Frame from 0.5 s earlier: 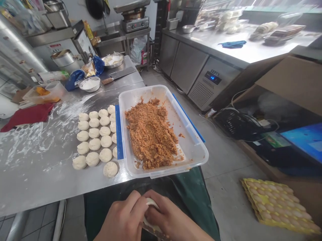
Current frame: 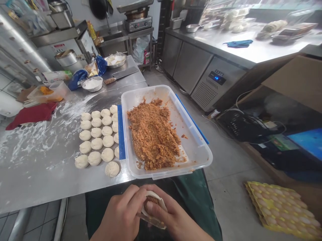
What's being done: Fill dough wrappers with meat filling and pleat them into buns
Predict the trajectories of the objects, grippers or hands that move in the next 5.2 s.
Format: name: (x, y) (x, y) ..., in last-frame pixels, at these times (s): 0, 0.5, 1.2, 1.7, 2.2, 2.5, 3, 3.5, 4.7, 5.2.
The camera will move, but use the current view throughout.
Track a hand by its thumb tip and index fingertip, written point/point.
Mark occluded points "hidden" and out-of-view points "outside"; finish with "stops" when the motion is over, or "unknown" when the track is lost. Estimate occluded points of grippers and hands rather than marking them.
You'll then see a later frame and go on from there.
flat metal filling spatula: (152, 220) (157, 224) (156, 226) (156, 225) (156, 231) (156, 230) (156, 227) (157, 232) (150, 234) (149, 233)
left hand: (140, 202)/(150, 191) (139, 205)/(153, 191) (138, 208)/(151, 198) (140, 205)/(151, 191) (140, 206)/(150, 198) (140, 207)/(150, 200) (139, 205)/(151, 191) (140, 207)/(151, 195) (138, 209)/(149, 198) (134, 209)/(147, 195)
right hand: (150, 201)/(143, 197) (147, 198)/(144, 201) (145, 210)/(141, 202) (148, 199)/(143, 201) (147, 200)/(142, 200) (147, 200)/(139, 196) (152, 179)/(145, 199) (151, 179)/(144, 200) (147, 181)/(138, 197) (148, 179)/(136, 197)

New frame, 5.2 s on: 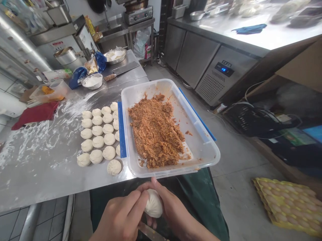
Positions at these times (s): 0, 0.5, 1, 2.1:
left hand: (137, 209)/(150, 195) (132, 212)/(149, 197) (134, 219)/(148, 203) (137, 221)/(148, 204)

